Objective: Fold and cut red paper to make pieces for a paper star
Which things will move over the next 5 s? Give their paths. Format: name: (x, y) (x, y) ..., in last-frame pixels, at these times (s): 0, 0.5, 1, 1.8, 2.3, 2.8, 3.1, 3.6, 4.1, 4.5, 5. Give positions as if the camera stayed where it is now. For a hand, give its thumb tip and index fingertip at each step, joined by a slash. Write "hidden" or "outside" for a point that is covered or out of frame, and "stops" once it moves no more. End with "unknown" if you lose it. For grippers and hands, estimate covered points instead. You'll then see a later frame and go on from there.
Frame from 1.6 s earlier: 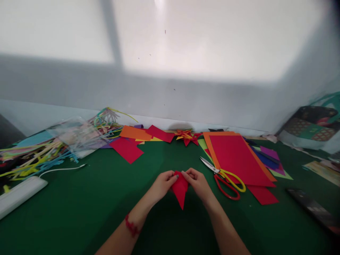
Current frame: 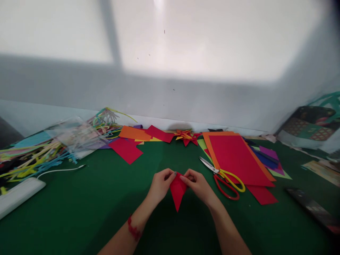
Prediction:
folded red paper piece: (178, 190) (177, 190) (178, 188) (176, 167) (182, 169) (182, 171) (180, 175) (182, 176) (182, 178) (181, 181) (179, 171)
left hand: (176, 173)/(177, 179) (175, 171)/(175, 180) (178, 172)/(176, 181) (174, 172)/(175, 172) (168, 169)/(173, 163) (176, 170)/(177, 170) (179, 174)/(178, 175) (180, 176)/(176, 179) (182, 178)/(179, 181) (179, 176)/(180, 178) (176, 172)/(174, 176)
right hand: (183, 176)/(185, 181) (182, 177)/(183, 182) (183, 173)/(185, 183) (185, 171)/(185, 162) (190, 168)/(191, 159) (189, 169)/(189, 163) (185, 172)/(186, 166) (187, 168)/(181, 171) (186, 169)/(183, 174) (183, 172)/(183, 175) (181, 173)/(184, 162)

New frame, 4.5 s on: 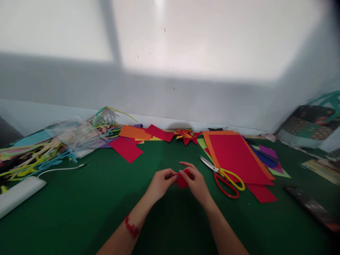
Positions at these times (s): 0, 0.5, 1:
folded red paper piece: (182, 179) (179, 169) (179, 171)
right hand: (184, 171)/(184, 174) (182, 171)/(185, 161) (183, 174)/(183, 167)

